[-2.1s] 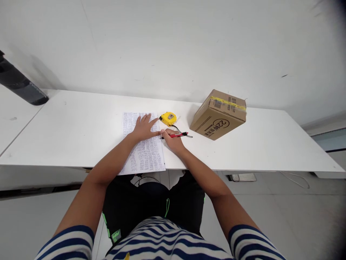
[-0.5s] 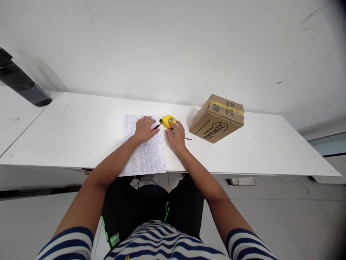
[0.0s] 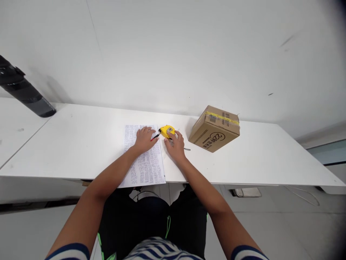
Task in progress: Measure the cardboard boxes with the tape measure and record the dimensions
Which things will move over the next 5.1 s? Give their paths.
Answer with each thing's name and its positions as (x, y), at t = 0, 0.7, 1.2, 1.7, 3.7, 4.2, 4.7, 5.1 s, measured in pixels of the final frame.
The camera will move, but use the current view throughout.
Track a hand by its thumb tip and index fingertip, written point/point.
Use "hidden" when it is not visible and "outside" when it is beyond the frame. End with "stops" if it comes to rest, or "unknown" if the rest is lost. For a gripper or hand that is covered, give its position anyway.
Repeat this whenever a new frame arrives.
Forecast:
yellow tape measure: (167, 131) (166, 130) (166, 131) (166, 131) (167, 131) (178, 140) (190, 150) (203, 161)
cardboard box with yellow tape: (215, 129) (215, 129) (215, 129) (215, 129) (215, 129) (216, 124) (197, 114) (188, 109)
red and black pen: (155, 136) (155, 135) (154, 135) (155, 136) hidden (147, 132) stops
left hand: (157, 137)/(155, 131) (156, 136)/(158, 133) (156, 136)/(158, 133) (156, 137)/(159, 134) (159, 117)/(152, 108) (221, 137)/(234, 117) (204, 116)/(204, 103) (192, 124)/(185, 102)
right hand: (166, 138)/(167, 132) (164, 138)/(165, 133) (163, 139)/(165, 132) (164, 138)/(165, 132) (165, 137)/(168, 125) unknown

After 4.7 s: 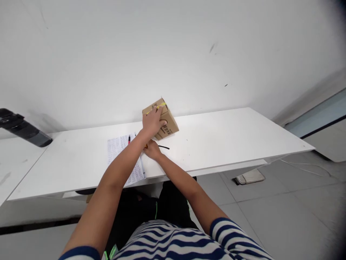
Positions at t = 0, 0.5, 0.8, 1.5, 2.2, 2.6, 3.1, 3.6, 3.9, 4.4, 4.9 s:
yellow tape measure: (161, 150) (172, 156) (197, 141) (195, 125) (175, 140) (180, 144) (200, 132) (185, 133) (189, 171) (158, 153) (180, 161)
cardboard box with yellow tape: (161, 120) (157, 117) (157, 115) (169, 125) (158, 145) stops
left hand: (164, 120)/(163, 110) (160, 128)/(153, 112) (162, 122)/(154, 109) (150, 119)/(160, 119) (135, 136)/(146, 144) (151, 134)/(141, 146) (147, 133)/(138, 141) (146, 132)/(138, 142) (146, 110)/(143, 119) (165, 123)/(154, 129) (173, 140)/(162, 148)
right hand: (143, 147)/(141, 141) (170, 161)/(171, 152) (195, 142)/(196, 141) (197, 124)/(190, 126) (171, 150)/(178, 130) (178, 155)/(191, 119) (200, 137)/(207, 123) (185, 139)/(192, 126) (175, 174)/(199, 168) (150, 155)/(157, 144) (168, 166)/(194, 161)

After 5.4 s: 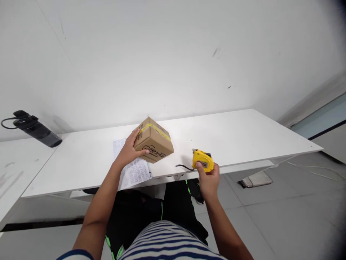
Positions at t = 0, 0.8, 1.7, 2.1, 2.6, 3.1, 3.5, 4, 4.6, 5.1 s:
yellow tape measure: (203, 160) (203, 162) (186, 162) (211, 142) (199, 132) (200, 138) (179, 177) (144, 196) (84, 234) (123, 150)
cardboard box with yellow tape: (154, 141) (171, 145) stops
red and black pen: (131, 146) (131, 146) (131, 146) (131, 146) (131, 146) (131, 146) (131, 146) (131, 146) (130, 151) (146, 154)
left hand: (149, 151)/(140, 129) (172, 162)/(160, 145) (182, 164)/(164, 163) (139, 133)/(135, 140) (157, 139)/(152, 136) (152, 138)/(150, 140) (168, 119)/(168, 123) (131, 205)/(140, 187) (77, 240)/(91, 219) (117, 147)/(126, 147)
right hand: (197, 162)/(204, 162) (197, 166)/(204, 158) (179, 168)/(187, 153) (206, 147)/(219, 137) (196, 138)/(203, 125) (198, 144)/(208, 134) (170, 179)/(183, 181) (143, 200)/(140, 185) (137, 149)/(131, 149) (141, 148)/(144, 148)

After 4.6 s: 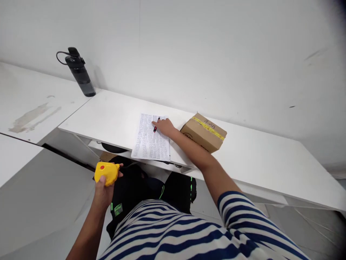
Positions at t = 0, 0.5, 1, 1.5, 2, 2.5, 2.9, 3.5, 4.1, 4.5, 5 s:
yellow tape measure: (106, 173) (154, 120) (165, 119) (165, 119) (164, 120) (165, 120) (165, 119) (165, 119) (165, 120) (160, 116) (168, 119)
red and black pen: (157, 124) (176, 133) (179, 133) (179, 129) (177, 130) (177, 130) (176, 129) (176, 129) (177, 127) (170, 131) (185, 113)
left hand: (103, 174)/(112, 164) (152, 114)/(156, 119) (170, 125)/(164, 119) (171, 125)/(164, 119) (172, 125)/(165, 119) (171, 125)/(165, 119) (171, 126)/(165, 119) (171, 125)/(165, 119) (171, 126)/(165, 119) (167, 120)/(160, 115) (175, 124)/(161, 105)
right hand: (161, 126)/(155, 123) (171, 126)/(171, 127) (172, 129)/(168, 129) (166, 130)/(171, 137) (165, 132)/(173, 138) (166, 132)/(172, 139) (166, 131)/(173, 138) (166, 131)/(174, 138) (167, 132)/(175, 138) (170, 131)/(167, 126) (169, 130)/(176, 119)

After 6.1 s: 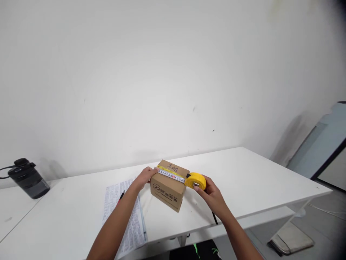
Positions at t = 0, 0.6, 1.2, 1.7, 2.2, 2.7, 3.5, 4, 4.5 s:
yellow tape measure: (196, 181) (195, 181) (167, 205) (172, 201) (181, 204) (182, 225) (200, 218) (186, 203) (211, 170)
cardboard box with yellow tape: (169, 186) (169, 186) (169, 186) (169, 186) (169, 186) (169, 186) (161, 176) (171, 182) (171, 182)
left hand: (160, 167)/(153, 173) (155, 168)/(151, 173) (179, 155)/(177, 159) (179, 159)/(178, 163) (170, 167)/(169, 166) (173, 198)/(172, 202) (151, 178)/(147, 172) (171, 195)/(167, 208) (144, 162)/(140, 168)
right hand: (195, 185)/(196, 175) (195, 186)/(197, 176) (161, 207)/(169, 192) (162, 203)/(173, 186) (174, 211)/(185, 193) (183, 238)/(188, 223) (199, 225)/(205, 219) (190, 213)/(193, 194) (214, 175)/(218, 163)

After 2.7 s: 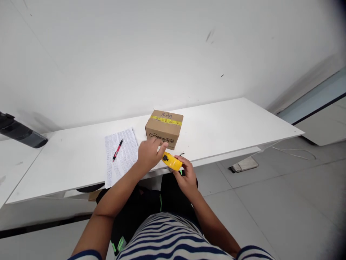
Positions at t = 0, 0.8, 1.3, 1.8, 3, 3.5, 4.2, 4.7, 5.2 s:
yellow tape measure: (172, 161) (186, 156) (178, 146) (207, 116) (163, 155) (114, 178) (82, 212) (128, 137) (128, 137)
cardboard box with yellow tape: (164, 129) (153, 127) (163, 131) stops
red and black pen: (118, 149) (118, 149) (118, 149) (118, 149) (118, 149) (118, 149) (123, 141) (149, 145) (146, 145)
left hand: (166, 143)/(164, 146) (143, 128)/(139, 124) (165, 140)/(160, 151) (135, 112)/(131, 119) (145, 145)/(143, 157) (100, 179)/(114, 168) (74, 216)/(76, 196) (133, 139)/(123, 131) (134, 140)/(124, 133)
right hand: (172, 169)/(176, 160) (186, 160)/(190, 156) (181, 153)/(185, 139) (209, 121)/(214, 110) (169, 162)/(182, 141) (126, 183)/(114, 174) (127, 142)/(125, 140) (138, 142)/(138, 149) (135, 149)/(142, 154)

